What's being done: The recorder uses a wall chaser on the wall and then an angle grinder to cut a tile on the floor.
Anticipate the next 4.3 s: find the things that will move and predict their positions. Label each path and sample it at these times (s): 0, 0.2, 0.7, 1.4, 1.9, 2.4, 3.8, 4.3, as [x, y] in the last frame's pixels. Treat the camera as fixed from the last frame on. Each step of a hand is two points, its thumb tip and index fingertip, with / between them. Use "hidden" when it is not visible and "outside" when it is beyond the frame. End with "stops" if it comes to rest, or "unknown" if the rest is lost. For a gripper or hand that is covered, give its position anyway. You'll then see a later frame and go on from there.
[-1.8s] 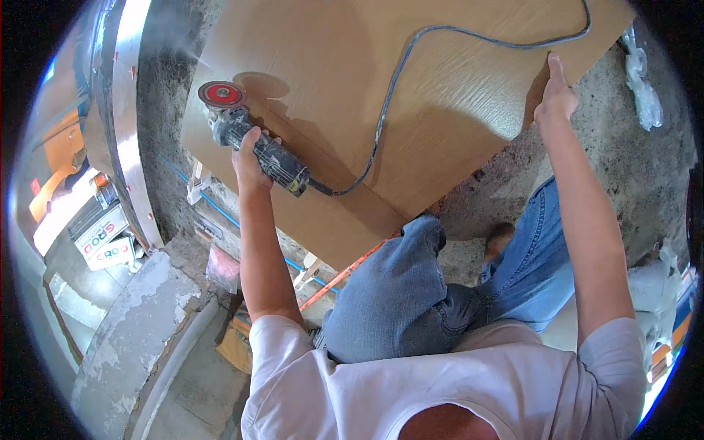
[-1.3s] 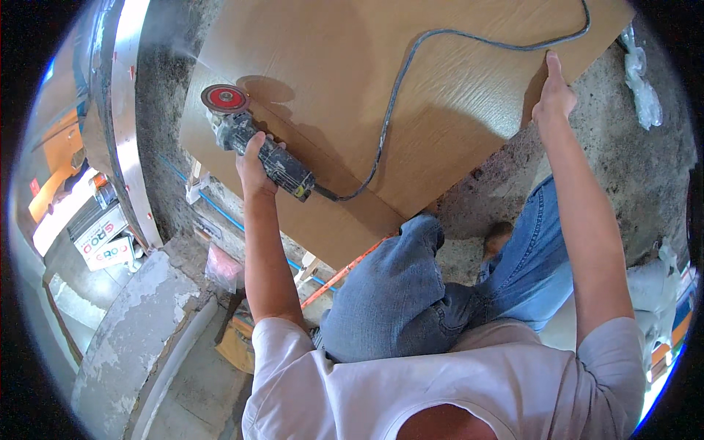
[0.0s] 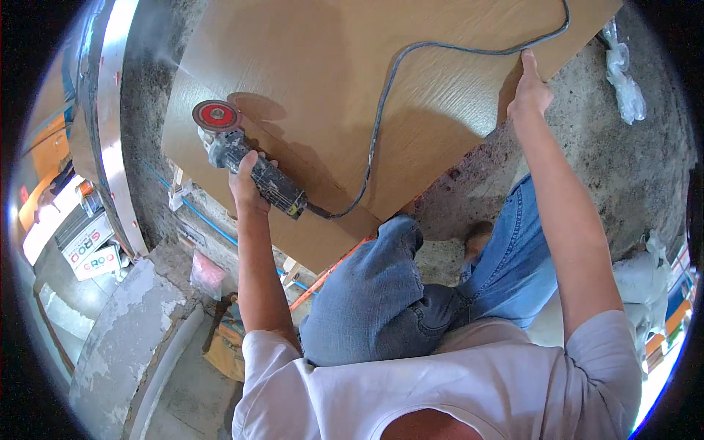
corded angle grinder with red disc: [248, 161] [250, 161] [255, 167] [263, 171] [224, 227] [210, 308] [267, 169] [261, 167]
left hand: [253, 153]/[251, 150] [256, 154]/[253, 152] [261, 161]/[258, 158] [269, 164]/[264, 160] [232, 227]/[241, 212] [205, 309]/[212, 285] [262, 160]/[265, 151] [259, 156]/[265, 151]
right hand: [527, 51]/[528, 67] [526, 50]/[528, 67] [525, 53]/[525, 68] [526, 48]/[527, 63] [527, 49]/[526, 56] [516, 38]/[519, 41] [523, 55]/[518, 49] [515, 51]/[510, 47]

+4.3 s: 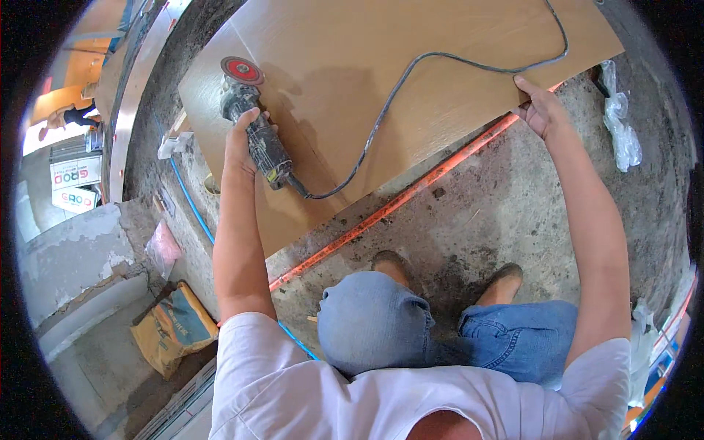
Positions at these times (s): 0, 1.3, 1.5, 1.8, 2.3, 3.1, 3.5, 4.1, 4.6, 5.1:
corded angle grinder with red disc: [254, 123] [255, 127] [255, 129] [254, 131] [257, 136] [262, 143] [262, 150] [273, 149] [277, 158] [281, 169]
left hand: [257, 110]/[264, 113] [261, 112]/[263, 114] [262, 113]/[265, 115] [263, 116]/[266, 116] [266, 123]/[269, 124] [272, 133]/[274, 134] [270, 139]/[271, 139] [279, 142]/[281, 143] [283, 147]/[285, 148] [287, 159]/[290, 159]

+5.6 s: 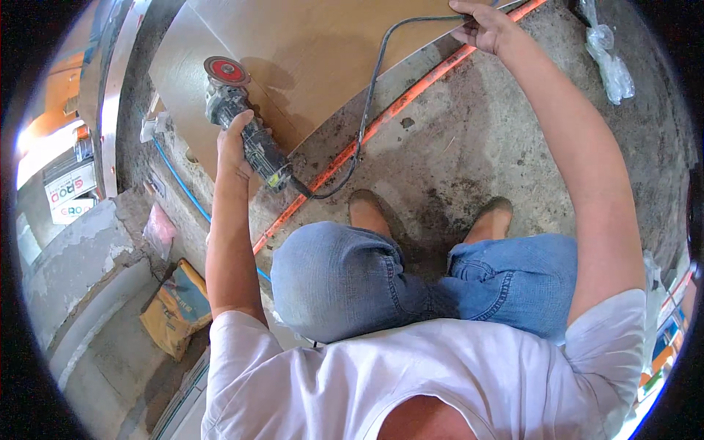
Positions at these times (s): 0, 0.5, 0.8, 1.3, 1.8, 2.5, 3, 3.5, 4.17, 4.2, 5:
corded angle grinder with red disc: [245, 124] [253, 133] [251, 140] [254, 144] [251, 151] [264, 157] [273, 165] [277, 168] [281, 175] [282, 176] [288, 177]
left hand: [248, 113]/[253, 114] [256, 122]/[259, 124] [257, 128]/[262, 130] [261, 135]/[263, 135] [263, 142]/[268, 140] [274, 151]/[274, 149] [280, 157]/[280, 154] [285, 161]/[285, 161] [290, 173]/[290, 173] [291, 174]/[291, 173] [295, 176]/[296, 176]
right hand: [448, 6]/[450, 8] [446, 5]/[449, 5] [441, 3]/[446, 2] [441, 1]/[443, 4] outside/[440, 3] stops

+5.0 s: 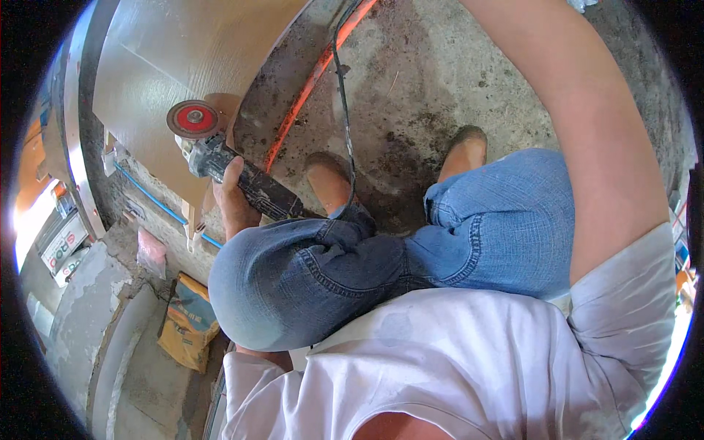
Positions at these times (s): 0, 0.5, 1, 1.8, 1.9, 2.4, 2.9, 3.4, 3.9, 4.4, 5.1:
corded angle grinder with red disc: [230, 165] [232, 171] [178, 178] [91, 296] [102, 320] [162, 315] [212, 195] [223, 182] stops
left hand: [235, 161]/[239, 160] [244, 167]/[242, 164] [179, 175]/[188, 164] [64, 313]/[61, 257] [79, 339]/[73, 284] [149, 329]/[153, 283] [204, 187]/[220, 186] [219, 167]/[230, 170] stops

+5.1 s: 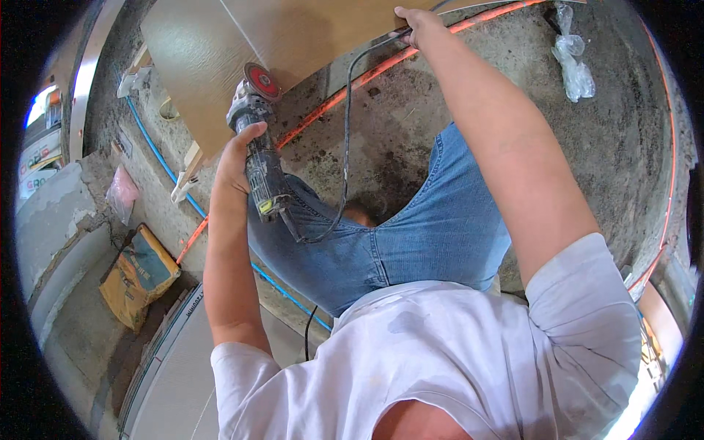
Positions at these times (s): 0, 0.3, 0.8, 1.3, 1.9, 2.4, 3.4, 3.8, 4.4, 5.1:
corded angle grinder with red disc: [260, 140] [257, 144] [260, 145] [259, 144] [262, 145] [259, 142] [259, 143] [262, 139] [262, 140] [135, 196]
left hand: [264, 126]/[266, 133] [263, 130]/[265, 138] [264, 132]/[266, 140] [264, 130]/[267, 138] [267, 132]/[268, 140] [264, 130]/[266, 137] [265, 130]/[267, 136] [266, 130]/[269, 136] [266, 130]/[269, 136] [116, 197]/[135, 168]
right hand: [395, 9]/[401, 12] [392, 11]/[404, 17] [391, 10]/[403, 14] [393, 11]/[402, 11] [392, 9]/[400, 11] [393, 10]/[402, 14] [391, 11]/[398, 17] [394, 10]/[405, 19] [395, 8]/[402, 13] [411, 16]/[414, 21]

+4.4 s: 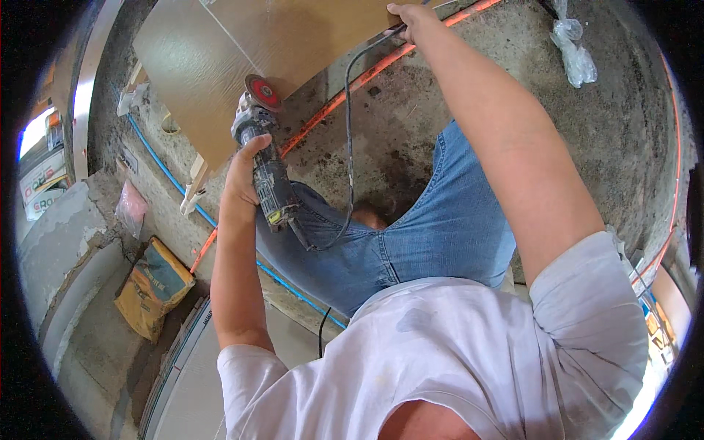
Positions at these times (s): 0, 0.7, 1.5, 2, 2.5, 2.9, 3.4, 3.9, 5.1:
corded angle grinder with red disc: [264, 150] [143, 217] [112, 140] [162, 24] [176, 12] [176, 12] [177, 5] [175, 8] [175, 11]
left hand: [267, 140]/[271, 145] [124, 219]/[141, 189] [91, 138]/[114, 113] [157, 16]/[170, 17] [176, 2]/[182, 3] stops
right hand: [387, 5]/[395, 9] [403, 11]/[408, 16] [411, 23]/[417, 29] [415, 29]/[424, 38] [420, 29]/[423, 35] [420, 30]/[425, 41] [422, 29]/[427, 39] [418, 27]/[421, 36] [416, 27]/[423, 36]

